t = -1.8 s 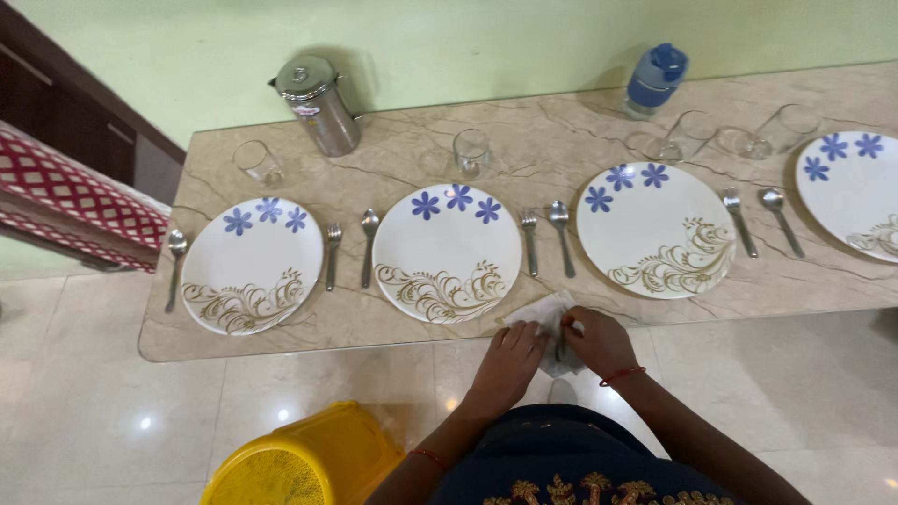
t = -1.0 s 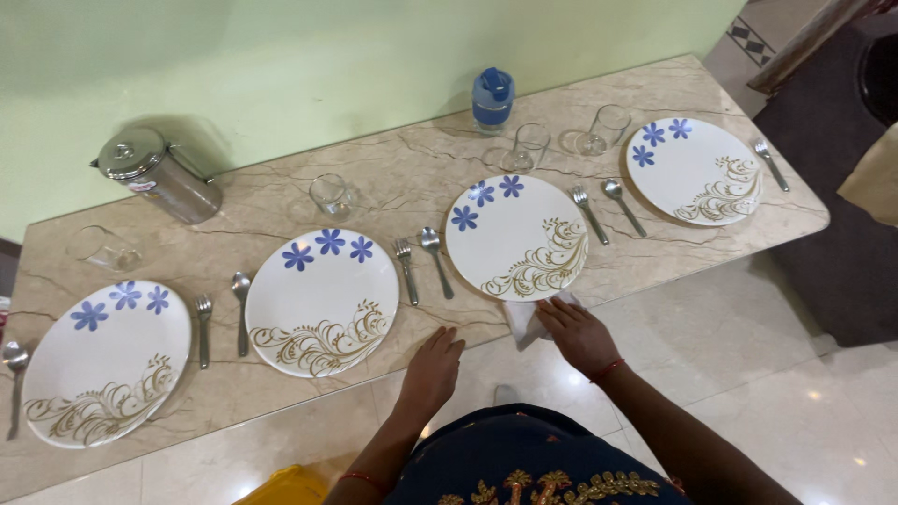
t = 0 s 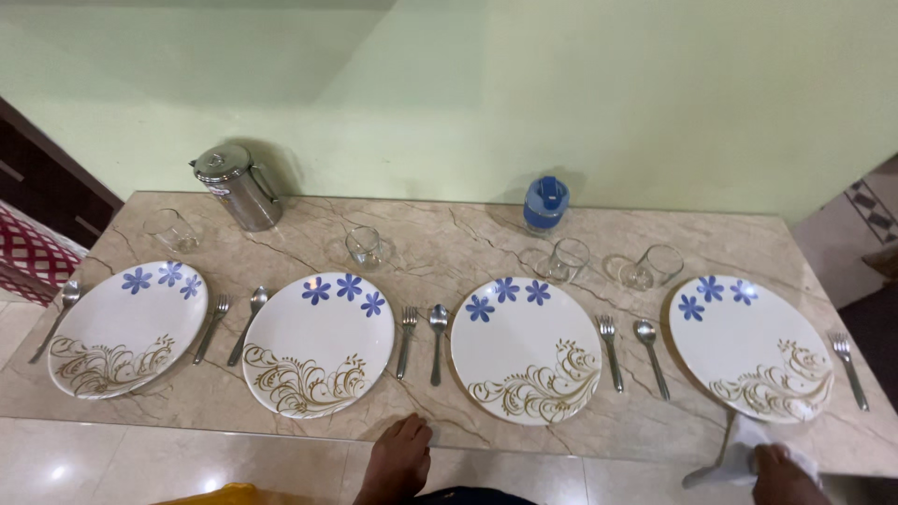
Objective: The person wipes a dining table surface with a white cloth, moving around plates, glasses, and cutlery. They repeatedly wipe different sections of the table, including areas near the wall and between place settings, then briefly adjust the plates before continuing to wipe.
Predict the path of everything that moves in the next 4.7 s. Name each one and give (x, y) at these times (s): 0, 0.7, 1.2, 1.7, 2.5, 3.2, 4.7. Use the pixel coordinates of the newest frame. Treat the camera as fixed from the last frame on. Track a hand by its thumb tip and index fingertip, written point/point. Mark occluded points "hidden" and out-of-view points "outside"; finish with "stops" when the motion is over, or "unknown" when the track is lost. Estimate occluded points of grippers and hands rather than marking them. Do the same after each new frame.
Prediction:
white cloth: (747, 453) (476, 250) (424, 256) (475, 225) (462, 241) (431, 258) (427, 256)
left hand: (423, 452)/(427, 438) (438, 439)/(438, 430) (437, 308)/(437, 281) (430, 301)/(430, 285) (421, 296)/(425, 287) (412, 313)/(412, 310) (420, 305)/(419, 306)
right hand: (762, 438)/(758, 435) (498, 277)/(491, 257) (444, 285)/(438, 271) (473, 254)/(469, 229) (466, 271)/(453, 249) (434, 284)/(425, 267) (436, 284)/(432, 270)

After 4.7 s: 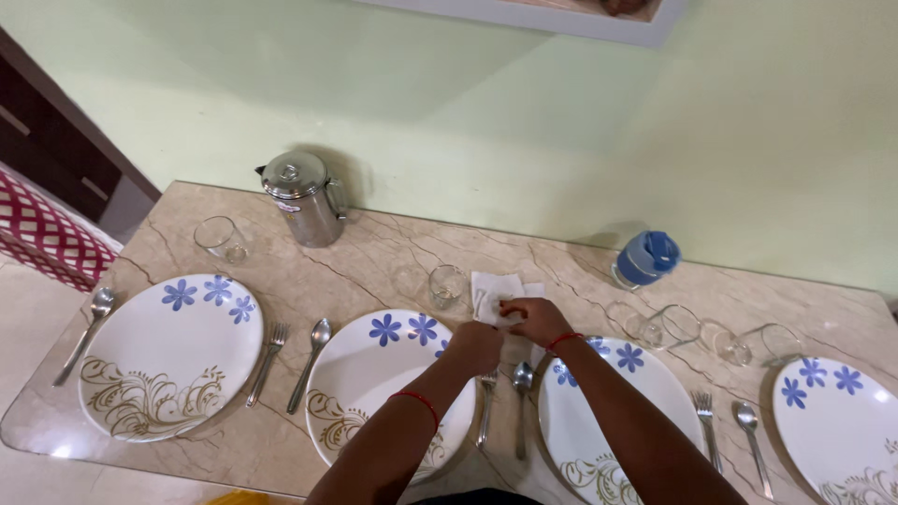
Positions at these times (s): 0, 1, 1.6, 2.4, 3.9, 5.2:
white cloth: (501, 297) (532, 308) (548, 272) (519, 298) (572, 292) (565, 437)
left hand: (489, 354)/(485, 352) (516, 346)/(521, 302) (536, 315)/(530, 287) (507, 352)/(502, 319) (487, 349)/(493, 318) (536, 403)/(551, 394)
right hand: (508, 331)/(503, 313) (561, 312)/(577, 281) (543, 306)/(543, 275) (516, 340)/(507, 305) (572, 320)/(567, 293) (604, 430)/(600, 424)

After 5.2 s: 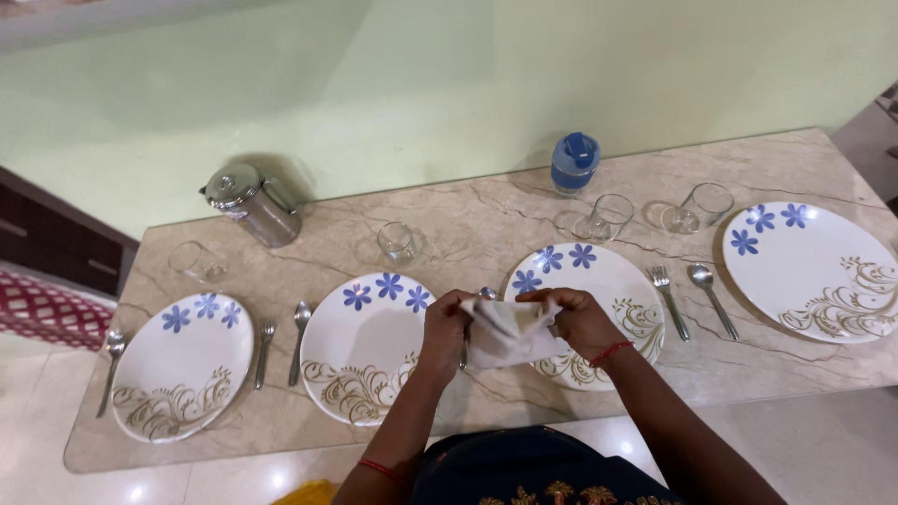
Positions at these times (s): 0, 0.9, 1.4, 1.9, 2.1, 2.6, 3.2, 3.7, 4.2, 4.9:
white cloth: (509, 332) (473, 406) (362, 432) (263, 414) (284, 426) (359, 433) (484, 395) (459, 252) (463, 235) (424, 189)
left hand: (473, 311)/(483, 299) (472, 440)/(476, 403) (372, 460)/(371, 426) (270, 437)/(274, 408) (283, 459)/(288, 424) (366, 469)/(373, 436) (487, 423)/(498, 404) (463, 347)/(461, 323) (458, 283)/(450, 253) (462, 289)/(449, 245)
right hand: (546, 317)/(540, 313) (506, 445)/(484, 416) (394, 449)/(374, 438) (284, 439)/(285, 426) (306, 453)/(295, 440) (386, 459)/(376, 446) (509, 421)/(502, 401) (492, 255)/(486, 246) (470, 262)/(452, 250) (415, 223)/(403, 215)

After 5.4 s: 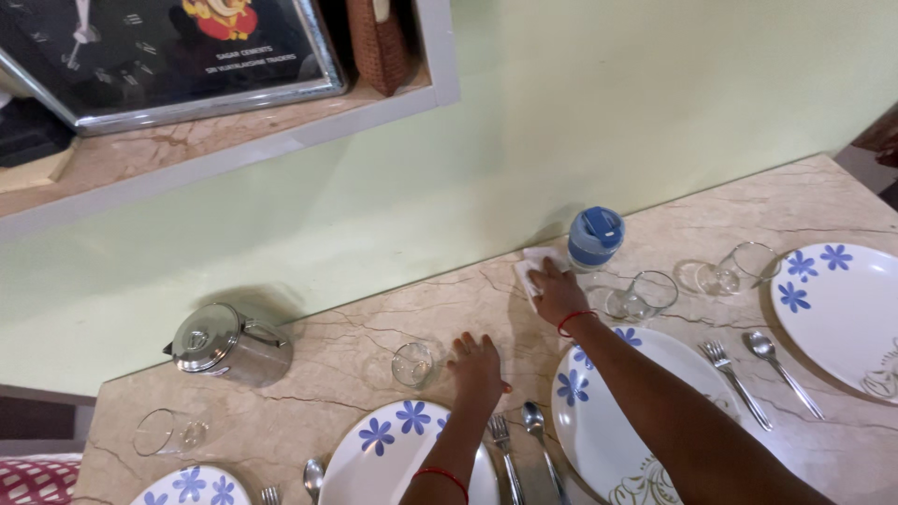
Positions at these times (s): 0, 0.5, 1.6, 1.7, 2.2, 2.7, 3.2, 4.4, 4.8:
white cloth: (539, 271) (549, 279) (561, 262) (641, 222) (634, 236) (677, 216) (790, 197) (672, 221) (614, 253)
left hand: (509, 389)/(482, 334) (505, 388)/(480, 332) (508, 382)/(488, 314) (506, 382)/(486, 318) (515, 381)/(489, 318) (516, 384)/(485, 322) stops
right hand: (539, 297)/(531, 274) (554, 315)/(537, 287) (609, 280)/(595, 267) (685, 228)/(668, 213) (636, 252)/(629, 226) (700, 237)/(686, 223) (799, 212)/(786, 205) (682, 227)/(659, 215) (632, 269)/(607, 259)

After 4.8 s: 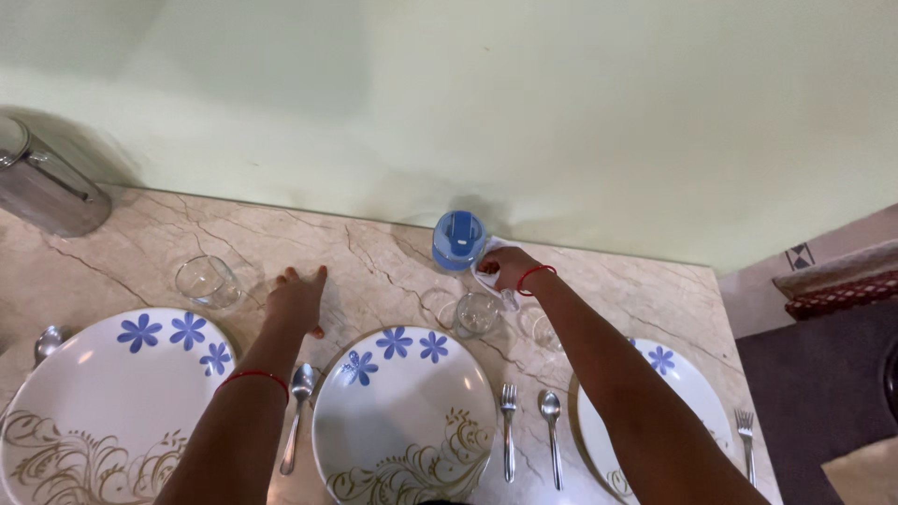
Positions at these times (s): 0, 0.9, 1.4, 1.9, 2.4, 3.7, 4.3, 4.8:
white cloth: (492, 267) outside outside outside outside outside outside outside
left hand: (316, 338)/(323, 265) (333, 391)/(338, 359) outside outside outside outside/(39, 502) (39, 468)/outside outside
right hand: (499, 289)/(484, 269) outside outside outside outside outside outside outside

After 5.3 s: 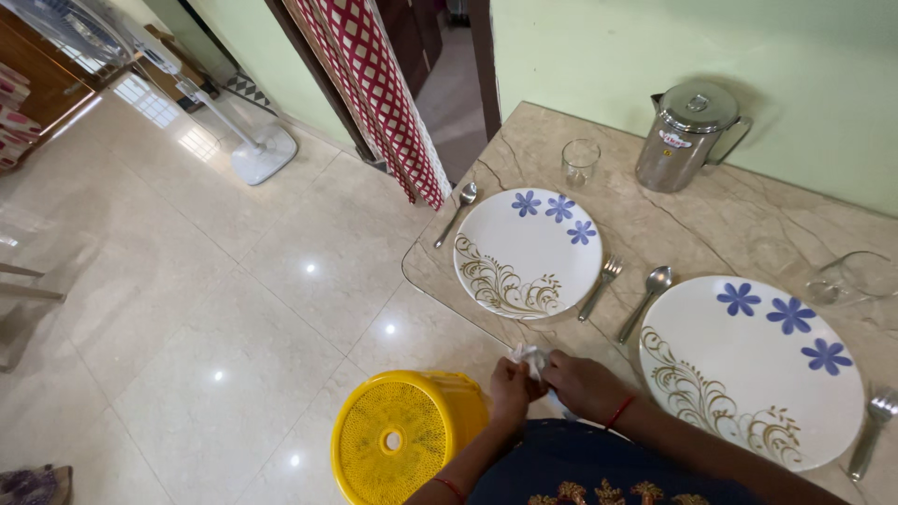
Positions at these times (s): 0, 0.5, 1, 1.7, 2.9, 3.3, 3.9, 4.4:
white cloth: (536, 368) (479, 330) (441, 299) (440, 260) (488, 151) (541, 158) (466, 165) (583, 290)
left hand: (524, 361)/(523, 372) (480, 331)/(500, 340) (426, 294)/(441, 303) (440, 232)/(439, 248) (514, 145)/(518, 143) (546, 158)/(546, 146) (466, 158)/(465, 152) (562, 285)/(567, 263)
right hand: (552, 390)/(552, 382) (492, 351)/(492, 346) (467, 340)/(446, 312) (577, 382)/(573, 374) unknown

